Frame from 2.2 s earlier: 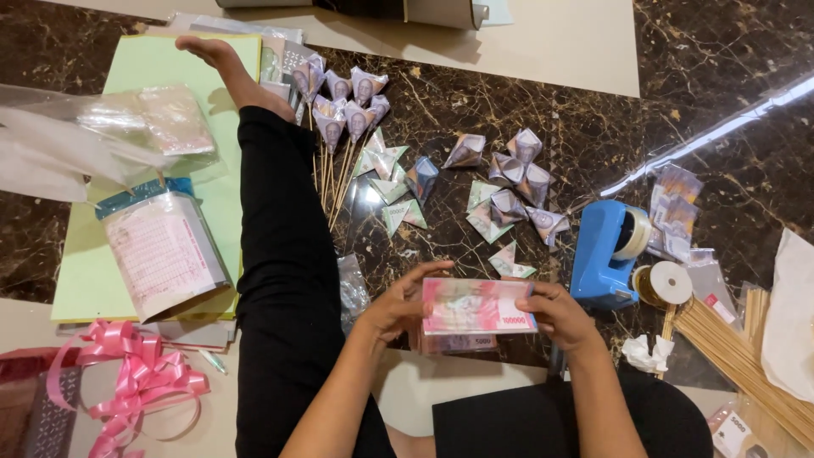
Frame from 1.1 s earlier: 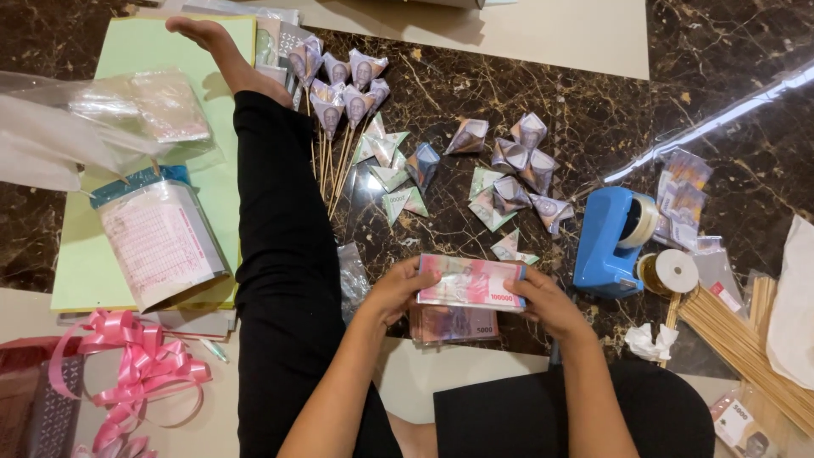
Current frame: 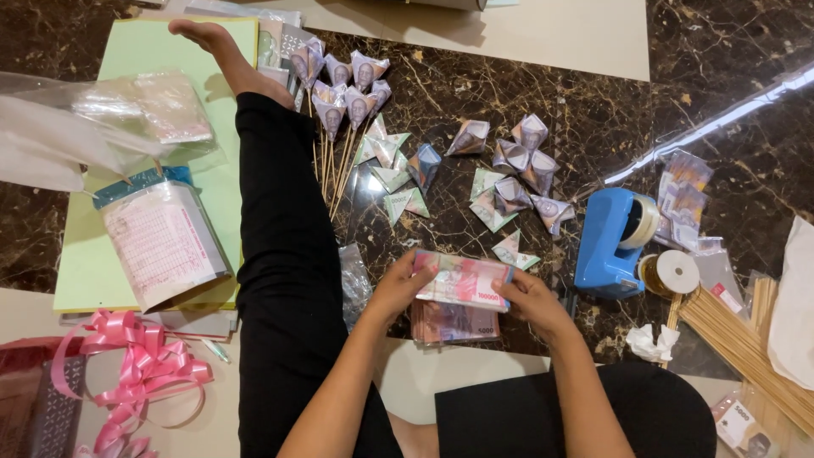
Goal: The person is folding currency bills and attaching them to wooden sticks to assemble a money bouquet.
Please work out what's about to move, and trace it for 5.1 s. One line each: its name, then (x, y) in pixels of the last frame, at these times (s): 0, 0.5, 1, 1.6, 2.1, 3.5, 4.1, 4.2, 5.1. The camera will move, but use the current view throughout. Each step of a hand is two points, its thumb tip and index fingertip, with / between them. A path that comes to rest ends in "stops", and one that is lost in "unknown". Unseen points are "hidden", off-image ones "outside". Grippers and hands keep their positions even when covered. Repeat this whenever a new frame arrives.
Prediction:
stack of banknotes with pink top note: (462, 280) (424, 238) (477, 277) (468, 302) (465, 296) (466, 288) (471, 276) (470, 275) (463, 274)
left hand: (434, 277)/(436, 265) (401, 241)/(399, 233) (452, 280)/(451, 267) (423, 297)/(423, 269) (419, 289)/(425, 279) (442, 297)/(431, 278) (455, 292)/(438, 269) (451, 293)/(439, 269) (443, 301)/(440, 264)
right hand: (497, 284)/(493, 266) (436, 323)/(429, 281) (508, 281)/(505, 269) (495, 306)/(493, 296) (491, 303)/(490, 293) (485, 299)/(498, 283) (449, 301)/(434, 280) (453, 302)/(432, 277) (522, 263)/(506, 253)

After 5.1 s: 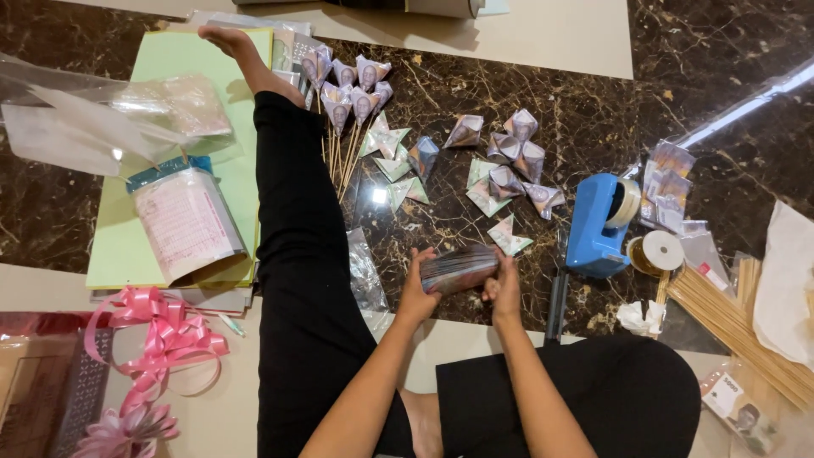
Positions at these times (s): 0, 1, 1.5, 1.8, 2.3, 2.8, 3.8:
left hand: (439, 295)/(436, 260) (432, 287)/(432, 257) (427, 286)/(431, 260) (427, 286)/(433, 260) (434, 279)/(425, 270) (425, 272)/(411, 263) (436, 261)/(406, 252)
right hand: (513, 258)/(500, 250) (482, 282)/(477, 240) (471, 292)/(468, 246) (487, 281)/(487, 265) (491, 279)/(493, 266) (500, 274)/(508, 275) (537, 228)/(518, 207)

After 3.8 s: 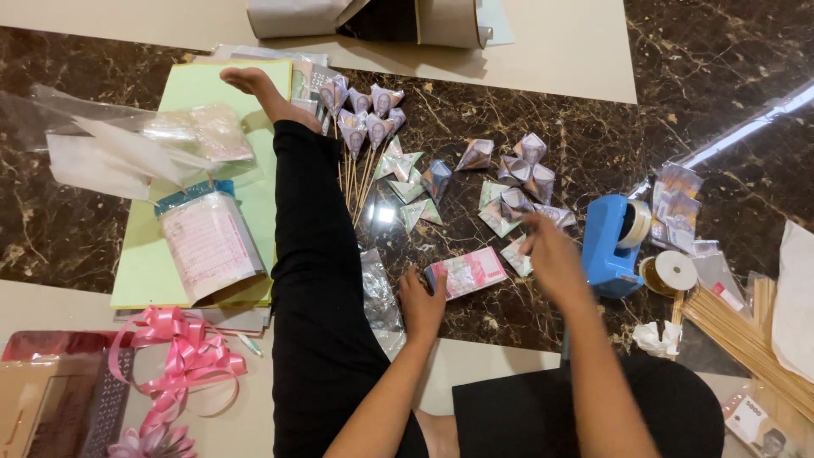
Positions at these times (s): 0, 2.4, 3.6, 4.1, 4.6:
clear plastic bag: (380, 299) (295, 322) (174, 379) hidden hidden
left hand: (445, 276)/(416, 268) (255, 320)/(227, 313) (135, 362)/(137, 336) (496, 338)/(490, 332) (500, 344)/(494, 341)
right hand: (541, 241)/(522, 222) outside (546, 343)/(554, 348) (540, 350)/(532, 351) (756, 389)/(768, 398)

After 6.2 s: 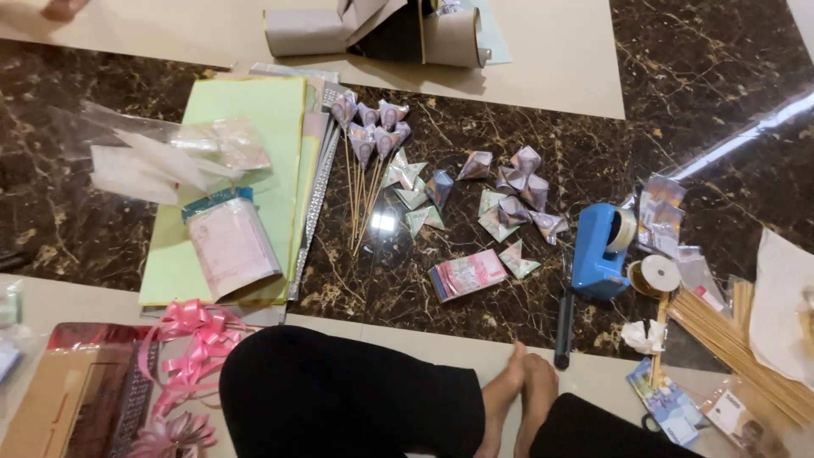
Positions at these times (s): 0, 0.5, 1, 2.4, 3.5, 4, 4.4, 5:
stack of banknotes with pink top note: (467, 275) (467, 275) (467, 275) (467, 275) (464, 263) (444, 267) (442, 250) (442, 250)
green folded banknote: (424, 219) (424, 219) (424, 219) (420, 233) (433, 238) stops
green folded banknote: (411, 195) (411, 195) (411, 195) (412, 204) (418, 210) stops
left hand: (507, 343)/(518, 359) (430, 371)/(420, 361) (321, 206)/(322, 200) (368, 222)/(373, 213) (434, 277)/(435, 273) (449, 279)/(456, 253) (450, 277)/(460, 230) (446, 265)/(453, 224)
right hand: (518, 371)/(519, 379) (495, 357)/(520, 347) (584, 393)/(548, 347) (414, 228)/(417, 214) (453, 291)/(456, 268) (491, 275)/(484, 250) (458, 261)/(473, 237) (483, 264)/(500, 261)

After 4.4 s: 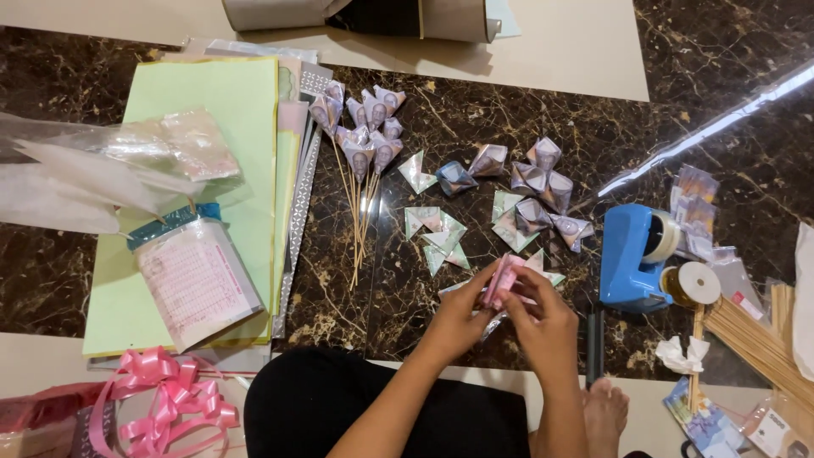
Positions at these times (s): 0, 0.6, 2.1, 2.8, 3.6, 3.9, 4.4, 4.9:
single pink banknote: (501, 281) (509, 280) (575, 296) (590, 348) (598, 368) (598, 370) (601, 361) (607, 367)
left hand: (489, 316)/(501, 260) (483, 301)/(492, 252) (534, 297)/(541, 252) (548, 354)/(580, 300) (576, 378)/(604, 337) (607, 415)/(620, 353) (597, 384)/(608, 345) (592, 374)/(605, 345)
right hand: (502, 300)/(518, 268) (518, 291)/(536, 285) (648, 383)/(615, 349) (634, 402)/(617, 372) (642, 394)/(627, 367) (636, 388)/(630, 382) (635, 383)/(641, 365) (641, 378)/(634, 348)

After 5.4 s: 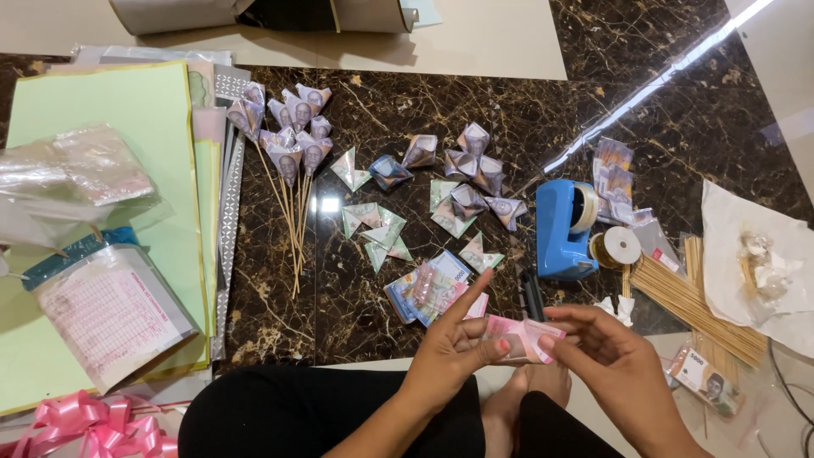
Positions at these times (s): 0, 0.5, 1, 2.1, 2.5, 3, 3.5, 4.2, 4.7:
single pink banknote: (521, 341) (529, 350) (531, 360) (536, 340) (541, 338) (544, 341) (527, 353) (519, 361) (522, 360)
left hand: (507, 349)/(492, 276) (513, 360)/(517, 328) (521, 386)/(530, 331) (520, 369)/(530, 325) (525, 373)/(533, 335) (532, 378)/(534, 341) (509, 376)/(526, 355) (511, 375)/(516, 369) (513, 384)/(517, 380)
right hand: (552, 349)/(545, 318) (551, 349)/(538, 340) (556, 353)/(539, 337) (537, 365)/(552, 310) (536, 373)/(553, 305) (540, 371)/(544, 308) (534, 389)/(532, 337) (534, 376)/(545, 326) (549, 365)/(544, 342)

